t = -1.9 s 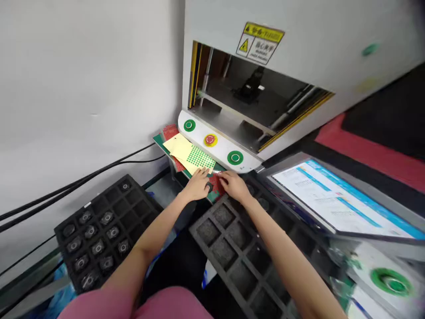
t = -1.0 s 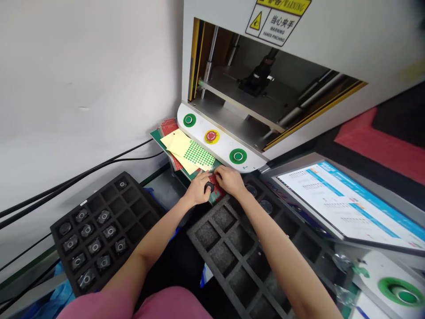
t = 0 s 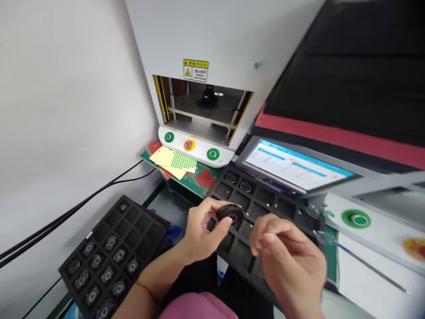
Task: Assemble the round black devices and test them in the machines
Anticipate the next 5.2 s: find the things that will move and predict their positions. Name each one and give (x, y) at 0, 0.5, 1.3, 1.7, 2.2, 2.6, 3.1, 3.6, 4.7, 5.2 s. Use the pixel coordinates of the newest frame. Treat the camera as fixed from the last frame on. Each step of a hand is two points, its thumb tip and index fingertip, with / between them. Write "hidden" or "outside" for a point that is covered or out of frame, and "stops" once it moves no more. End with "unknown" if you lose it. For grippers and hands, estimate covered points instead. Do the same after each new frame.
round black smartwatch body: (230, 215) outside outside outside outside outside outside outside (288, 257) (237, 205)
left hand: (232, 217)/(231, 214) outside outside outside outside outside outside outside (292, 261)/(290, 260) (238, 212)/(232, 203)
right hand: (263, 230)/(264, 239) outside outside outside outside outside outside outside (333, 293)/(328, 276) unknown

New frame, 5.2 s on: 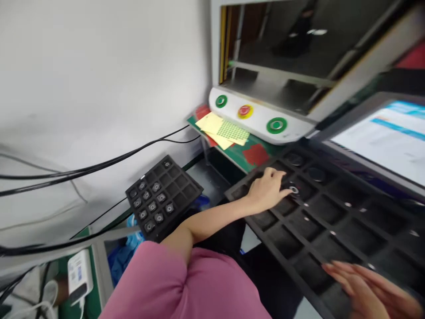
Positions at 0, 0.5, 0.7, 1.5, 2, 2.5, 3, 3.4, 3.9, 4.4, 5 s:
round black smartwatch body: (287, 185) (295, 183) stops
round black smartwatch body: (167, 164) (165, 165) (167, 163) (167, 164) (167, 164) (214, 168) (327, 275) outside outside hidden outside
left hand: (286, 191)/(281, 181) (169, 163)/(166, 162) (170, 162)/(165, 162) (170, 163)/(167, 164) (168, 161)/(166, 161) (218, 172)/(225, 169) (301, 294)/(352, 266) outside outside outside outside

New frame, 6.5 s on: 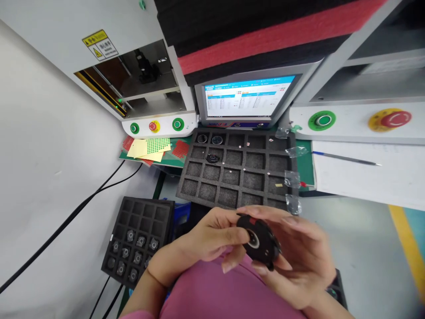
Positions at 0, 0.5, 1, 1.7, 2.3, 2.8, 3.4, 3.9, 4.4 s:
round black smartwatch body: (212, 159) (212, 159) (212, 159) (212, 159) (212, 159) (211, 159) (212, 157) (212, 152) (218, 141)
round black smartwatch body: (258, 240) (262, 243) (274, 229) (284, 229) (291, 226) (297, 225) (296, 223) (301, 211) (245, 146)
left hand: (246, 233)/(254, 253) (258, 236)/(266, 255) (296, 265)/(293, 207) (305, 260)/(314, 211) (297, 270)/(270, 192) (213, 163)/(213, 157) (215, 158)/(212, 155) (217, 155)/(214, 153) (228, 141)/(226, 137)
right hand: (252, 253)/(290, 224) (259, 254)/(314, 239) (272, 243)/(343, 241) unknown

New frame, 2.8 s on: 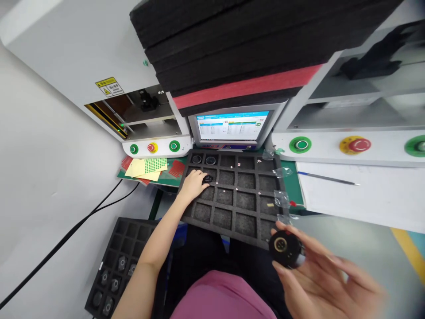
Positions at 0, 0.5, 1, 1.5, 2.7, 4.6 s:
round black smartwatch body: (207, 179) (208, 177) (208, 173) (212, 161) (217, 166) (144, 108)
round black smartwatch body: (286, 248) (294, 253) (310, 243) (236, 165) (238, 171) (352, 72)
left hand: (209, 183)/(208, 177) (210, 179)/(208, 175) (212, 175)/(210, 173) (221, 163)/(220, 159) (219, 164)/(216, 158) (161, 113)/(157, 106)
right hand: (270, 257)/(320, 260) (274, 255)/(327, 259) (285, 243)/(329, 243) (229, 168)/(232, 161) (227, 168)/(229, 160) unknown

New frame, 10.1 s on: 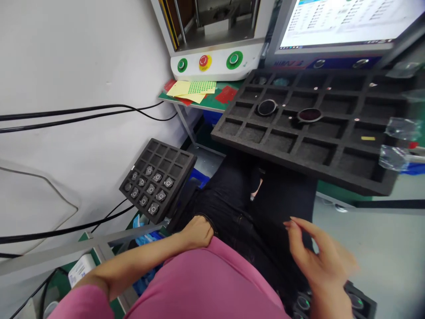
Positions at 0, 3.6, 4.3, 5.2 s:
round black smartwatch body: (267, 107) (267, 107) (258, 102) (291, 167)
left hand: (214, 232)/(209, 232) (239, 187)/(245, 183) (262, 101)/(257, 93) (286, 157)/(310, 150)
right hand: (292, 219)/(289, 220) (317, 55)/(331, 54) (280, 167)/(271, 185) (312, 144)/(297, 152)

